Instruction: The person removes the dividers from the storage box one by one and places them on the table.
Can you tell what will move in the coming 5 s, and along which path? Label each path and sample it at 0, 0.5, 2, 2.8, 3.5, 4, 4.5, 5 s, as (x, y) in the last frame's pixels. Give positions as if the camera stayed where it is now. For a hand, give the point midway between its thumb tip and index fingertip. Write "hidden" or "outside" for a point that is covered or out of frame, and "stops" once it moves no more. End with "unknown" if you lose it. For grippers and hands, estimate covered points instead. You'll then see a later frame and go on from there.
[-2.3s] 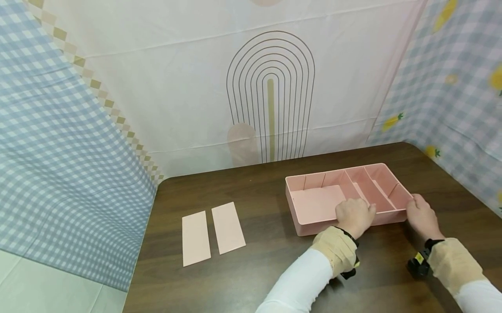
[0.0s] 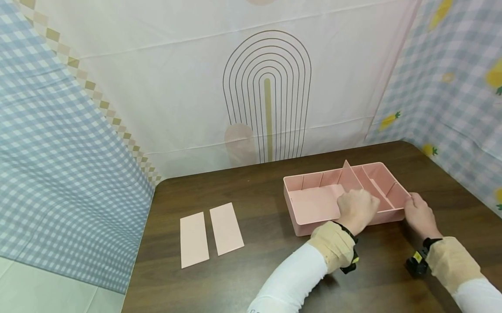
pink plastic divider: (353, 183) (354, 180) (368, 176) (373, 173) (367, 172) (357, 177) (351, 176) (345, 176)
left hand: (371, 204) (372, 199) (373, 196) (378, 202) (368, 202) (356, 200) (344, 195) (337, 194)

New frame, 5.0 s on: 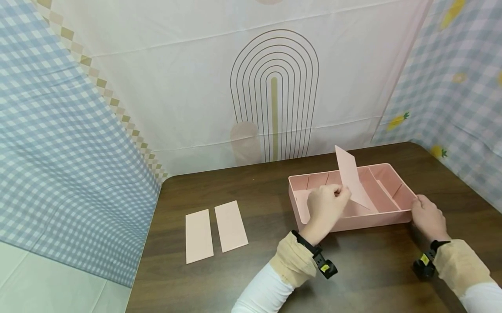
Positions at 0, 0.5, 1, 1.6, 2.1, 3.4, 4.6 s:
pink plastic divider: (351, 177) (340, 174) (324, 170) (310, 168) (304, 169) (282, 173) (273, 189)
left hand: (343, 194) (335, 192) (320, 188) (306, 186) (300, 187) (279, 192) (268, 205)

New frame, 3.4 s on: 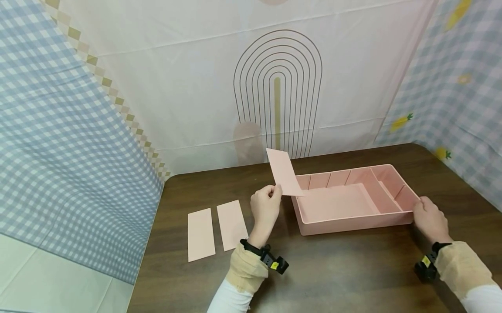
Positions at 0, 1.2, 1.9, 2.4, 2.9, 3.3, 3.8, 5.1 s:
pink plastic divider: (284, 173) (274, 189) (271, 195) (270, 200) (269, 205) (267, 208) (265, 211) (263, 216)
left hand: (280, 192) (270, 205) (268, 210) (266, 215) (264, 218) (263, 220) (260, 222) (252, 234)

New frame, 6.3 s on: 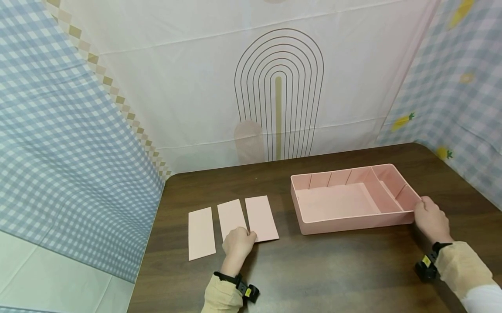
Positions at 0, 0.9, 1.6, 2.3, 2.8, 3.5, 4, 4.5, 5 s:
left hand: (251, 238) (251, 237) (259, 231) (265, 229) (269, 226) (279, 222) (289, 219) (296, 218) (305, 217)

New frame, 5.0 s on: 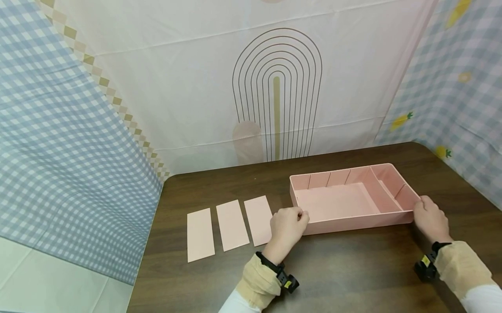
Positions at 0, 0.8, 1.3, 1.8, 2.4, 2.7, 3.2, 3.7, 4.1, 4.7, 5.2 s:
left hand: (304, 218) (319, 214) (326, 213) (333, 211) (341, 212) (344, 213) (347, 210) (352, 209) (355, 208) (358, 207) (360, 207)

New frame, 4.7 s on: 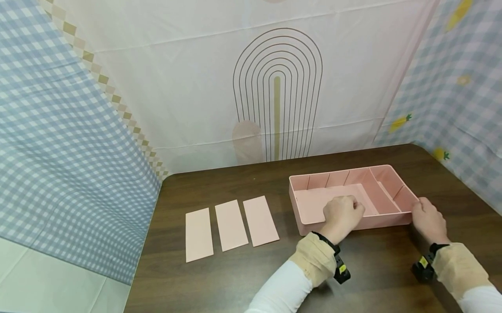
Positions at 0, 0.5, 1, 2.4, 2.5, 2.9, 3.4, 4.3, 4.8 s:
left hand: (357, 208) (359, 208) (367, 208) (376, 209) (378, 209) (384, 212) (396, 213) (404, 220) (400, 220)

